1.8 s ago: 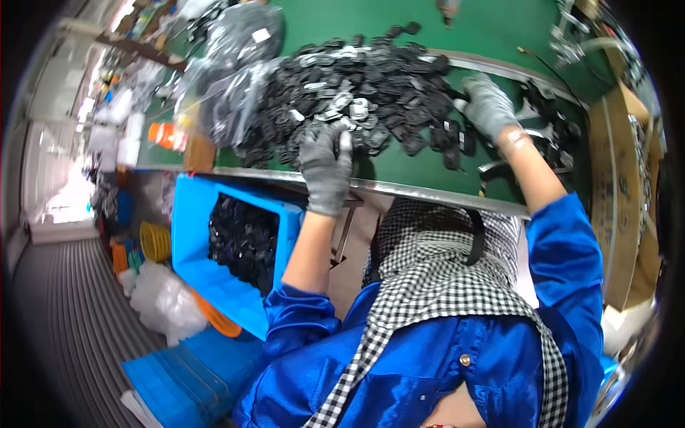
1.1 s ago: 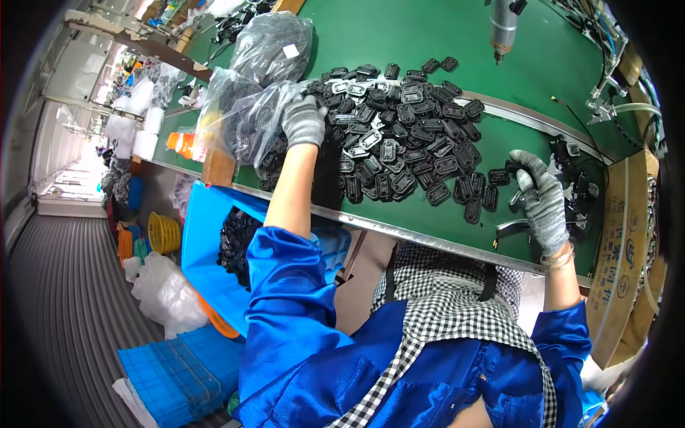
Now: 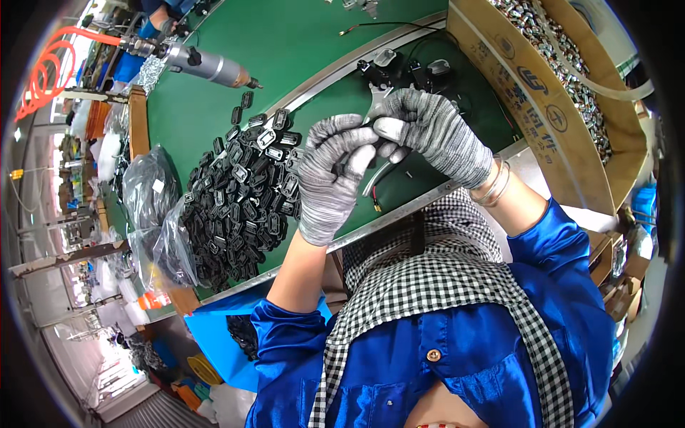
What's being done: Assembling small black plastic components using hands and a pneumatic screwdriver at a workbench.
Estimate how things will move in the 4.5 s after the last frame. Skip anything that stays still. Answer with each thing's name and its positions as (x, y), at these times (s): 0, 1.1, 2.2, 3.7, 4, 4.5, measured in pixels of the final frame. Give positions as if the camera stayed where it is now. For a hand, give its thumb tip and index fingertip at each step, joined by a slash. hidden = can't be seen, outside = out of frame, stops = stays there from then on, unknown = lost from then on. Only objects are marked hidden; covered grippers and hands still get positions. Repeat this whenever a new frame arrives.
black reservoir cover: (367, 131) (400, 113) (383, 47) (387, 60) stops
black reservoir cover: hidden hidden hidden (284, 142) (328, 112) (365, 109)
left hand: (370, 149)/(372, 135) (386, 122)/(383, 101) (377, 116)/(365, 103) (282, 149)/(275, 138) (322, 117)/(316, 107) (354, 112)/(350, 97)
right hand: (381, 122)/(372, 119) (422, 99)/(412, 97) (381, 42)/(379, 34) (293, 124)/(278, 124) (337, 105)/(326, 101) (379, 109)/(377, 92)

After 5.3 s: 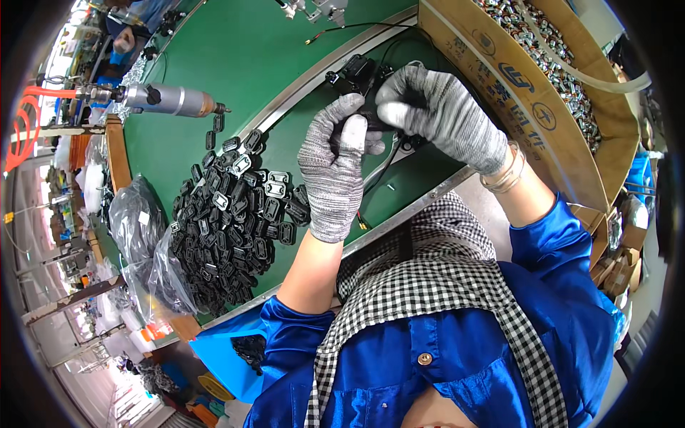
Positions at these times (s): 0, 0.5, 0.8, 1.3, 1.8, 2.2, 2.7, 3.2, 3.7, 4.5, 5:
black brake master cylinder with silver lever: (409, 143) (409, 143) (409, 143) (409, 143) (409, 143) (409, 143) (409, 143) (409, 143) (413, 135) (419, 124) (418, 121)
black reservoir cover: (375, 118) (413, 63) (415, 68) (415, 72) hidden hidden hidden (410, 71) stops
black reservoir cover: hidden hidden hidden hidden hidden hidden hidden (300, 153) (364, 143) (444, 105) (436, 104)
left hand: (359, 117)/(355, 100) (365, 133)/(351, 119) (364, 143)/(355, 128) (362, 142)/(357, 130) (347, 201)/(340, 189) (211, 272)/(201, 269) (195, 248)/(192, 249) (296, 160)/(288, 144) (349, 148)/(347, 121) (400, 141)/(392, 121) (406, 145)/(395, 124)
right hand: (385, 114)/(383, 103) (409, 48)/(411, 42) (410, 58)/(412, 55) (417, 64)/(418, 55) (287, 163)/(276, 146) (295, 167)/(283, 157) (273, 151)/(271, 145) (311, 141)/(303, 137) (380, 142)/(376, 124) (446, 95)/(446, 89) (442, 91)/(443, 87)

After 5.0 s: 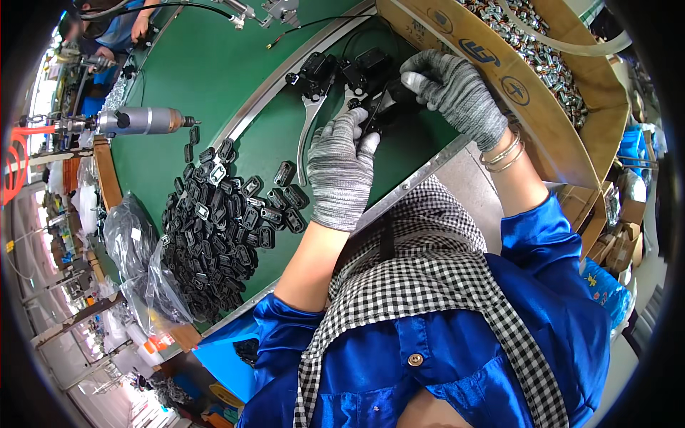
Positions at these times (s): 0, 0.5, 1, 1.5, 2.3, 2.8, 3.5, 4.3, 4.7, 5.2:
black brake master cylinder with silver lever: (383, 112) (373, 116) (372, 114) (378, 122) (365, 121) (361, 126) (372, 118) (365, 123) (360, 114) (404, 122)
black brake master cylinder with silver lever: (364, 73) (364, 73) (364, 73) (364, 73) hidden hidden hidden hidden hidden (349, 77)
yellow auto-feed screwdriver: hidden hidden hidden outside (342, 40) (344, 49) (333, 47) (332, 62) (291, 56) (365, 4)
black reservoir cover: (400, 92) (382, 100) (376, 106) (382, 114) (367, 112) (364, 115) (374, 107) (368, 110) (390, 102) (419, 93)
left hand: (374, 138)/(361, 118) (450, 178)/(443, 160) (390, 122)/(359, 96) (391, 131)/(358, 110) (379, 120)/(348, 107) (374, 120)/(345, 106) (385, 115)/(354, 103) (382, 115)/(347, 98) (380, 108)/(340, 86) (333, 107)/(319, 99)
right hand: (404, 78)/(406, 74) (383, 91)/(382, 83) (382, 97)/(381, 88) outside outside outside outside (276, 13)/outside (256, 30)/(239, 29) unknown

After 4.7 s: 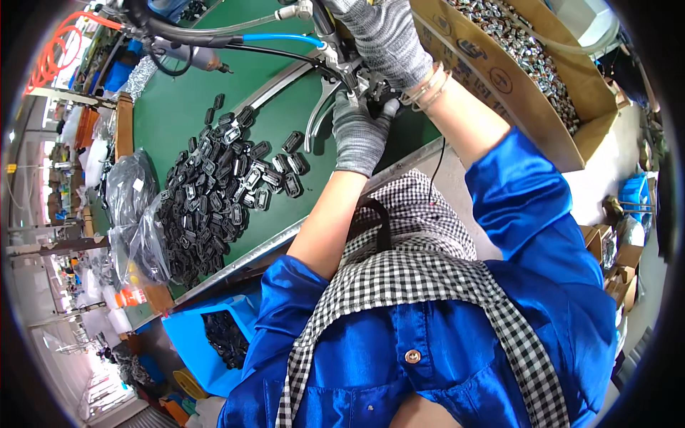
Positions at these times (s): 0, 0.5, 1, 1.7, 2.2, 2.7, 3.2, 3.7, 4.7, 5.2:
black brake master cylinder with silver lever: (378, 103) (409, 111) stops
black brake master cylinder with silver lever: hidden (374, 72) (353, 105) (356, 106) (354, 108) (368, 101) (367, 102) (363, 100) (379, 98) (379, 98)
black brake master cylinder with silver lever: (330, 75) (330, 75) (330, 75) (330, 75) (330, 75) (330, 75) hidden hidden (341, 91) (344, 91)
yellow auto-feed screwdriver: (334, 19) outside (325, 17) (331, 33) (328, 31) (331, 28) (324, 37) (315, 26) (297, 6) (309, 17)
black reservoir cover: (343, 53) (343, 53) hidden hidden hidden hidden hidden hidden (340, 85) (342, 84)
black reservoir cover: hidden hidden (354, 101) (359, 102) (358, 104) (371, 98) (371, 98) (366, 96) hidden hidden
black reservoir cover: (406, 103) (434, 98) hidden hidden hidden hidden hidden hidden hidden hidden
left hand: (396, 105)/(364, 80) (355, 97)/(343, 89) (365, 114)/(332, 89) (366, 111)/(344, 95) (369, 111)/(344, 99) (383, 103)/(353, 88) (379, 103)/(353, 89) (382, 110)/(351, 84) (360, 94)/(333, 82) (357, 94)/(334, 86)

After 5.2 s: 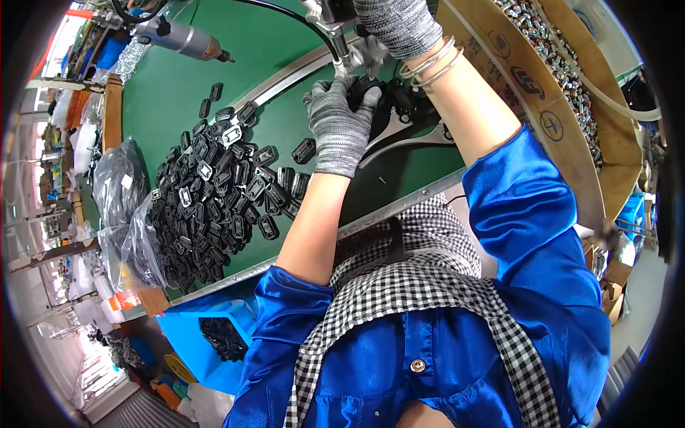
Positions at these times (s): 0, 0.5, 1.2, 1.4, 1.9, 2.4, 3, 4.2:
black brake master cylinder with silver lever: (362, 94) (364, 92) (359, 91) (362, 92) (360, 91) (352, 91) (342, 108) (337, 109)
gray pneumatic screwdriver: (182, 39) (182, 39) (182, 39) (182, 39) (182, 39) (182, 39) (179, 54) (267, 65)
yellow auto-feed screwdriver: (342, 11) (351, 13) (308, 24) (310, 29) (311, 35) outside hidden hidden
left hand: (373, 96)/(347, 83) (375, 95)/(349, 83) (377, 94)/(346, 76) (381, 93)/(351, 74) (377, 98)/(350, 80) (366, 96)/(344, 85) (360, 109)/(336, 100) (353, 109)/(328, 103)
right hand: outside outside outside outside outside outside (189, 82)/(185, 50) (263, 63)/(278, 63)

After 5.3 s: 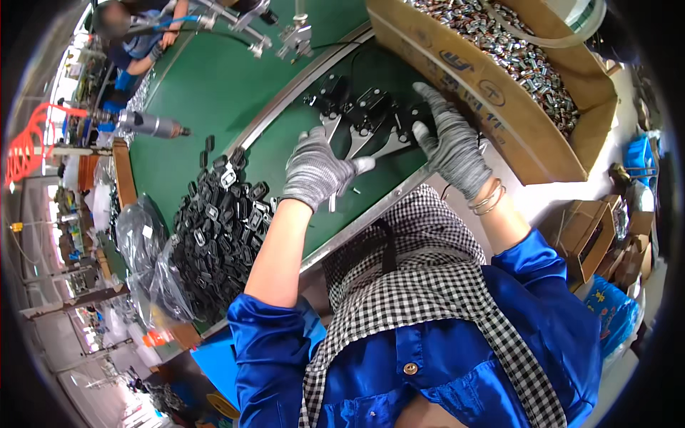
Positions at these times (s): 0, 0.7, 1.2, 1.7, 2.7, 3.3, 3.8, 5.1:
black brake master cylinder with silver lever: (407, 126) (378, 143) (409, 149) (372, 131) (327, 163) (335, 178) (336, 176) (340, 174)
black brake master cylinder with silver lever: (369, 112) (368, 119) (349, 168) (299, 177) (283, 191) (258, 222) (259, 230) (278, 214)
black brake master cylinder with silver lever: (332, 98) (322, 98) (252, 129) (216, 166) (249, 180) (203, 188) (188, 212) (202, 200)
silver bolt with copper washers: hidden hidden hidden hidden (364, 107) (373, 126) (375, 113) (373, 118)
black reservoir cover: (417, 113) (418, 130) (419, 143) (382, 124) (323, 168) (339, 187) (347, 186) (351, 182)
left hand: (368, 167)/(317, 131) (341, 181)/(338, 174) (362, 204)/(355, 180) (346, 201)/(323, 167) (321, 235)/(320, 202) (318, 231)/(302, 209) (323, 228)/(305, 214) (329, 227)/(308, 202)
right hand: (421, 126)/(418, 88) (494, 144)/(486, 110) (512, 49)/(505, 44) (506, 45)/(500, 33) (384, 113)/(369, 89) (383, 114)/(383, 93) (379, 102)/(391, 97) (452, 30)/(438, 22)

